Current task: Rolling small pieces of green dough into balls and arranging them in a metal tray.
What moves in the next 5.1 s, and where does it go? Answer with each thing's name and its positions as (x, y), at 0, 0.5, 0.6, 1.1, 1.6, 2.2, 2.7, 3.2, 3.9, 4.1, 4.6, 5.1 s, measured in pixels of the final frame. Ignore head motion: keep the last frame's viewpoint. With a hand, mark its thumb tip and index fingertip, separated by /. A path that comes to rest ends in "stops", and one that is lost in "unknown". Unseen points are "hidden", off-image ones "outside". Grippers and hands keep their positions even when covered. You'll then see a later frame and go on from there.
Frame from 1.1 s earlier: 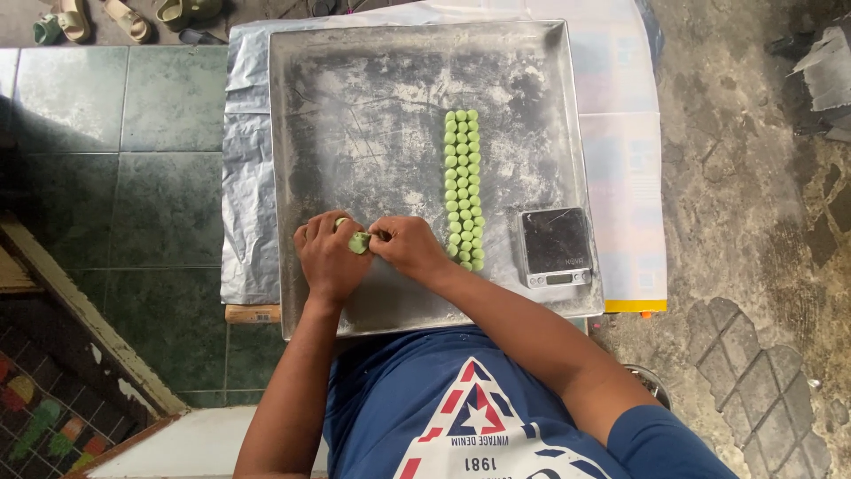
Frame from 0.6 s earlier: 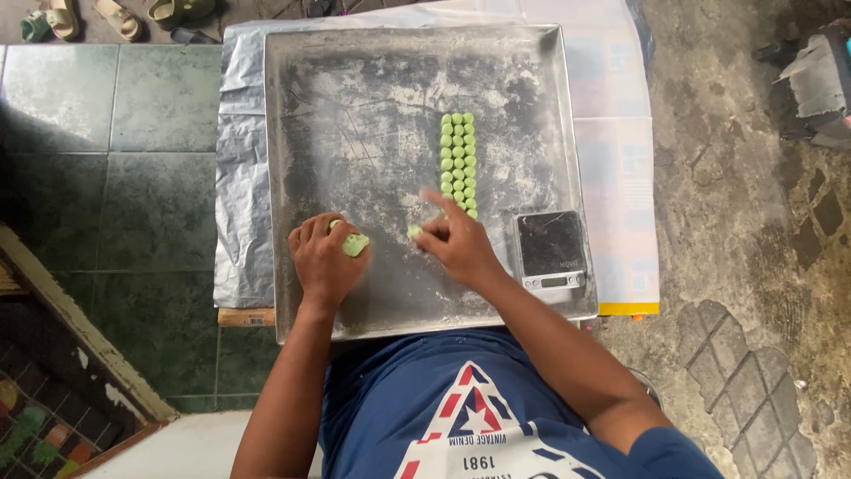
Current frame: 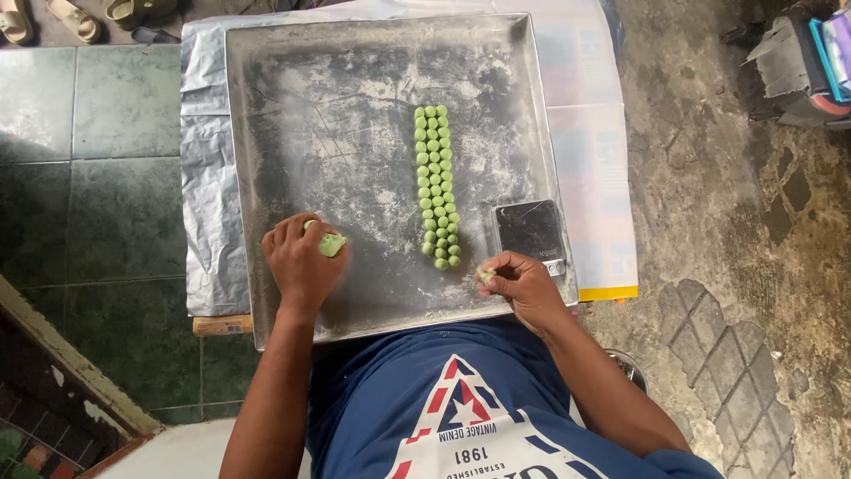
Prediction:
small piece of green dough: (485, 275) (478, 277) (482, 277) (476, 274) (464, 286) (339, 237) (351, 237) (420, 264) (542, 247) (539, 240) (534, 238) (497, 264)
left hand: (340, 244)/(332, 232) (342, 242)/(332, 231) (342, 242)/(332, 231) (350, 253)/(323, 207) (352, 266)/(320, 218) (342, 250)/(328, 236) (338, 251)/(327, 234) (337, 246)/(327, 228) (340, 247)/(328, 229) (339, 247)/(327, 230) (354, 254)/(308, 197) (419, 272)/(419, 264)
right hand: (483, 281)/(483, 267) (481, 271)/(473, 267) (480, 275)/(477, 269) (478, 276)/(473, 259) (462, 278)/(459, 276) (338, 245)/(338, 229) (359, 239)/(355, 235) (427, 272)/(417, 252) (537, 250)/(541, 228) (532, 239)/(537, 228) (542, 242)/(548, 232) (489, 272)/(506, 252)

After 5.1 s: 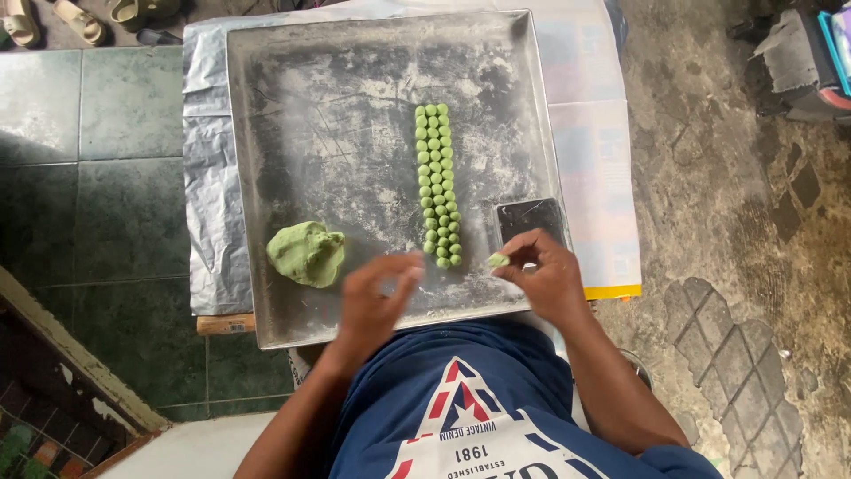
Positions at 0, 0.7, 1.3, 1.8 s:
small piece of green dough: (497, 262) (444, 274) (445, 292) hidden
left hand: (419, 271)/(419, 262) (460, 281)/(442, 265) (417, 240)/(463, 235) (394, 218)/(466, 214)
right hand: (490, 270)/(507, 250) (469, 276)/(462, 241) (444, 295)/(442, 276) (396, 359)/(402, 243)

